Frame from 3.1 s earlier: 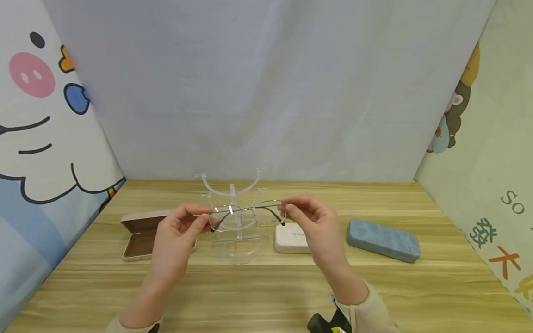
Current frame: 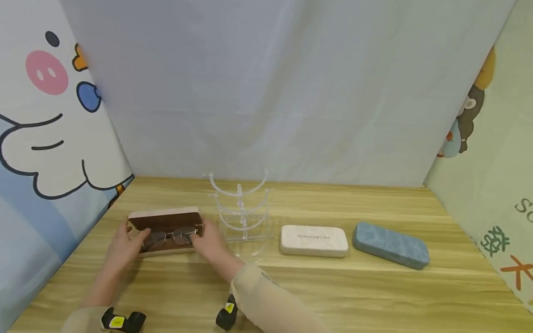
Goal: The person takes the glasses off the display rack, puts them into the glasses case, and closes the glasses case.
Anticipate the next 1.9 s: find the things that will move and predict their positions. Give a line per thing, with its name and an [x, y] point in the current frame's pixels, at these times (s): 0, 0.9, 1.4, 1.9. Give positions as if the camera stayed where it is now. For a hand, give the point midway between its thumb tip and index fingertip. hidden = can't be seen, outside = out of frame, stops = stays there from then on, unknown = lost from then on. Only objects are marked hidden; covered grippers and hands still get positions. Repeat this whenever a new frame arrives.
right hand: [199, 221] [194, 219] [198, 222] [198, 232]

